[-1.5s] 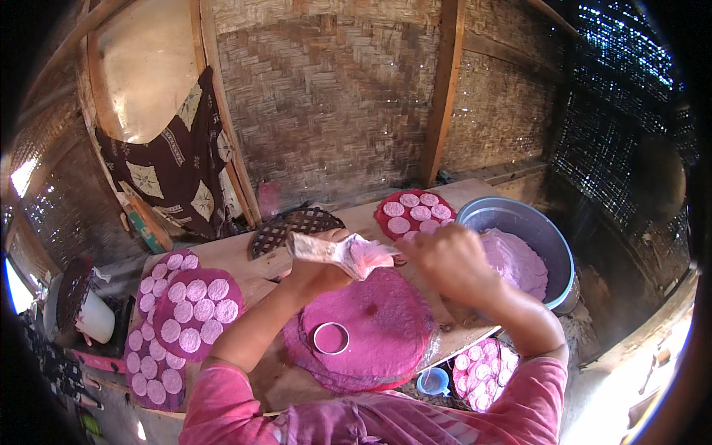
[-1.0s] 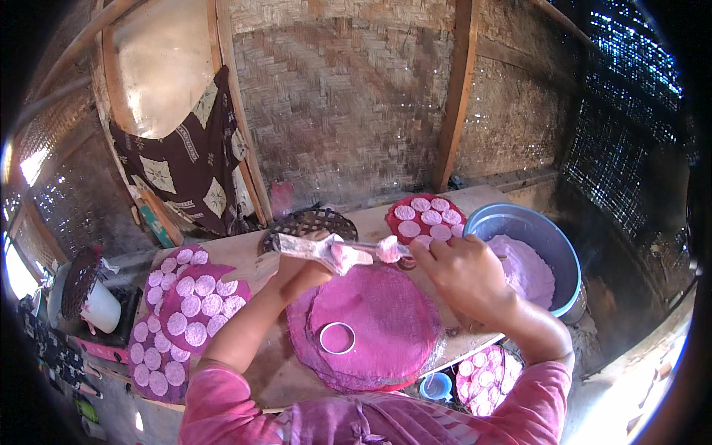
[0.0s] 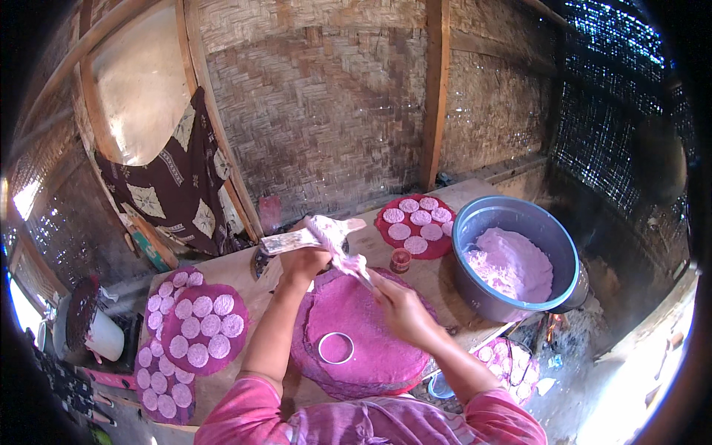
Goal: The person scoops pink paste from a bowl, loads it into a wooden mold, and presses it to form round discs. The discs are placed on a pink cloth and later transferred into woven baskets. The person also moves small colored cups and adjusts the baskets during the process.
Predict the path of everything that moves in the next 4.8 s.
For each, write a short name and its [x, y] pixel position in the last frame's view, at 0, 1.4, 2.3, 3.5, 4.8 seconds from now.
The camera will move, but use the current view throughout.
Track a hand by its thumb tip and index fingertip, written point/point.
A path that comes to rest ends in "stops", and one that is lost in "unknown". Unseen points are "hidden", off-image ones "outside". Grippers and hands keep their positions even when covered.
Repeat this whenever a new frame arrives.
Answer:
wooden mold with brass tube: [317, 235] [314, 298] [345, 304] [338, 319] [336, 331]
wooden plunger with white piston: hidden [397, 294] [321, 266] [312, 304] [332, 319]
paste spatula: [354, 267] [506, 289] stops
left hand: [337, 233]/[333, 229] [332, 304]/[333, 289] [305, 297]/[324, 235] [282, 273]/[296, 275] [275, 274]/[288, 283]
right hand: [380, 293]/[372, 265] [418, 295]/[408, 275] [436, 277]/[379, 336] [370, 306]/[386, 334] [376, 303]/[356, 332]

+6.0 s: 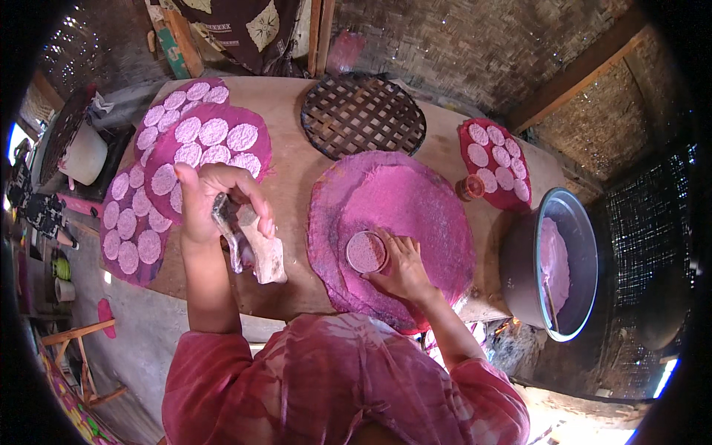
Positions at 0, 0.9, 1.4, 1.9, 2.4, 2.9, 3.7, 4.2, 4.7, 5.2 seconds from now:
wooden mold with brass tube: [230, 234] [373, 190] [383, 197] [400, 199] [381, 202] [389, 203] [331, 204] [262, 206] [267, 204] [269, 202]
wooden plunger with white piston: [263, 245] [398, 170] [396, 181] [413, 181] [395, 188] [401, 186] [374, 164] [279, 210] stops
small white ring mold: [366, 251] [377, 212] [377, 212] [377, 212] [377, 212] [377, 212] [377, 212] [378, 211] [379, 211] [403, 185]
left hand: [166, 165]/[256, 219] [279, 63]/[322, 88] [315, 107]/[337, 125] [342, 112]/[355, 131] [329, 111]/[343, 131] [344, 110]/[354, 130] [278, 74]/[284, 107] [264, 106]/[267, 173] [274, 110]/[274, 171] [270, 111]/[277, 167]
right hand: [371, 276]/[380, 225] [443, 180]/[398, 205] [425, 183]/[416, 227] [438, 187]/[440, 225] [420, 197]/[424, 241] [428, 201]/[432, 240] [399, 214]/[392, 190] [385, 238]/[385, 187] [386, 239]/[385, 187] [405, 210]/[412, 164]

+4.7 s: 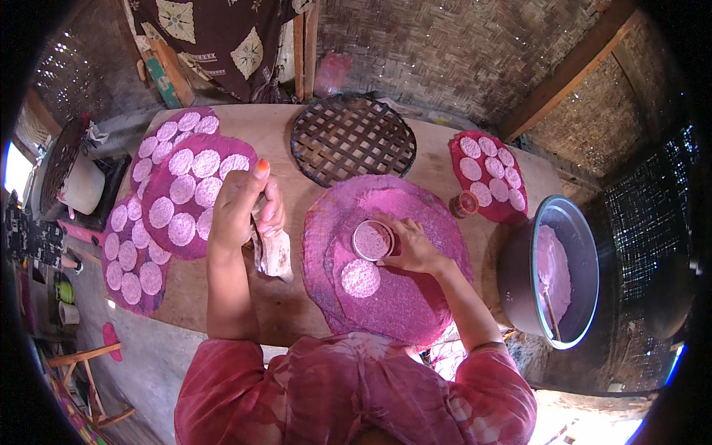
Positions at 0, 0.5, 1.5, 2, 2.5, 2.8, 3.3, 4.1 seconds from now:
wooden mold with brass tube: [257, 251] [259, 249] [331, 264] [428, 320] [423, 205] [385, 112] [390, 149] [489, 206]
wooden plunger with white piston: [275, 249] [275, 246] [372, 288] [429, 225] [561, 272] [348, 186] stops
paste spatula: [550, 309] [550, 309] [550, 309] [550, 309] [550, 309] [553, 313] [552, 288] [569, 279]
small white ring mold: [373, 240] [396, 212] stops
left hand: [255, 159]/[262, 218] [252, 160]/[264, 213] [389, 318]/[402, 300] [422, 312]/[428, 303] [449, 224]/[458, 210] [403, 135]/[414, 112] [398, 170]/[403, 147] [489, 213]/[492, 197]
right hand: [382, 266]/[378, 215] [400, 235]/[404, 189] [420, 276]/[413, 285] [442, 306]/[463, 283] [599, 260]/[594, 255] [538, 253]/[542, 254] [554, 277]/[553, 278] [577, 303]/[565, 305]

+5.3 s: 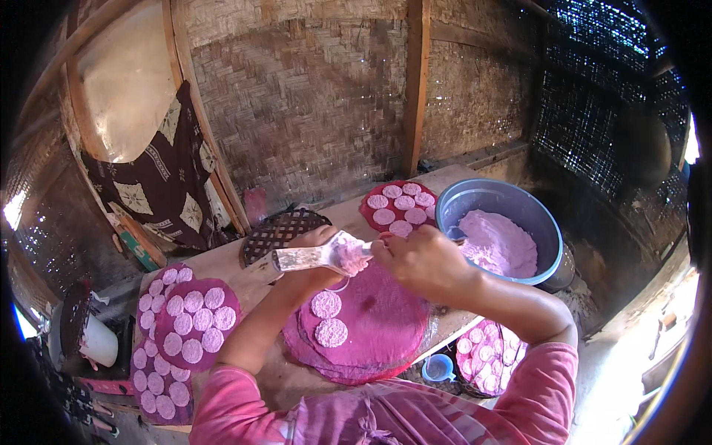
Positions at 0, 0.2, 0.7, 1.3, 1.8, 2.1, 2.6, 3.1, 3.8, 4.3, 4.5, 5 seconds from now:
wooden mold with brass tube: [339, 255] [308, 237] [350, 259] [320, 217] [334, 221] [273, 224] [291, 251] [346, 326] [329, 284] [340, 236] [340, 245] [337, 249]
wooden plunger with white piston: [274, 264] [274, 264] [274, 264] [274, 264] [274, 264] [274, 264] [393, 321] [396, 307] [370, 236] [355, 199] [358, 218] [353, 229]
paste spatula: [369, 250] [373, 248] [382, 259] [370, 252] [415, 222] [502, 252] [510, 261] stops
left hand: [349, 259]/[334, 245] [324, 241]/[321, 239] [358, 263]/[348, 255] [333, 218]/[329, 212] [345, 221]/[339, 215] [299, 235]/[298, 219] [302, 247]/[305, 242] [363, 343]/[366, 325] [315, 282]/[326, 226] [298, 168]/[321, 156] [296, 187]/[317, 183] [291, 202]/[309, 198]
right hand: [403, 262]/[394, 244] [416, 265]/[406, 245] [411, 275]/[396, 255] [395, 281]/[387, 261] [439, 265]/[431, 249] [500, 254]/[501, 252] [411, 295]/[369, 295] [387, 343]/[392, 277] [435, 260]/[366, 297] [405, 214]/[371, 261] [381, 225]/[374, 263] [371, 243]/[375, 262]

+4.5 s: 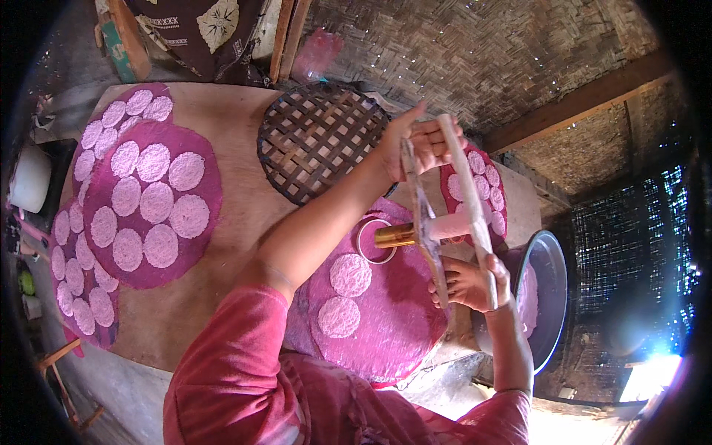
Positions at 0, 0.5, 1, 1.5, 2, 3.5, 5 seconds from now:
wooden mold with brass tube: [424, 228] [408, 220] [414, 238] [410, 230] [378, 211] [304, 432] [386, 351]
wooden plunger with white piston: [472, 217] [445, 210] [445, 229] [434, 218] [414, 211] [289, 337] [404, 333]
left hand: [422, 100]/[454, 121] [387, 104]/[419, 122] [384, 133]/[418, 150] [379, 114]/[411, 132] [336, 44]/[354, 73] [82, 329]/[214, 406] [337, 243]/[355, 267]
right hand: [493, 256]/[434, 265] [459, 254]/[427, 253] [461, 274]/[439, 273] [442, 263]/[429, 269] [439, 237]/[421, 226] [373, 372]/[394, 315] [429, 351]/[413, 372]

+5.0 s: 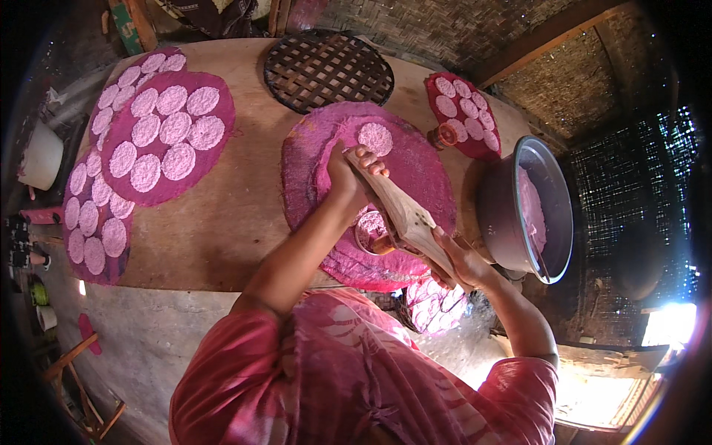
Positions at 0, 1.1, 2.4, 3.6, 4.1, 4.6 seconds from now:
wooden mold with brass tube: [396, 237] [418, 211] [194, 239] [212, 229] [241, 248] hidden
wooden plunger with white piston: [412, 219] [437, 193] [190, 222] [204, 213] [234, 232] hidden
small white ring mold: [374, 233] [374, 233] [376, 232] [386, 194] stops
left hand: [339, 139]/[356, 154] [369, 111]/[385, 128] [78, 251]/[104, 243] [93, 245]/[99, 232] [320, 247]/[315, 243] [309, 303]/[312, 294]
right hand: [438, 227]/[427, 264] [445, 208]/[419, 210] [376, 260]/[390, 212] [384, 214]/[401, 175] [407, 290]/[408, 284] [330, 390]/[329, 387]

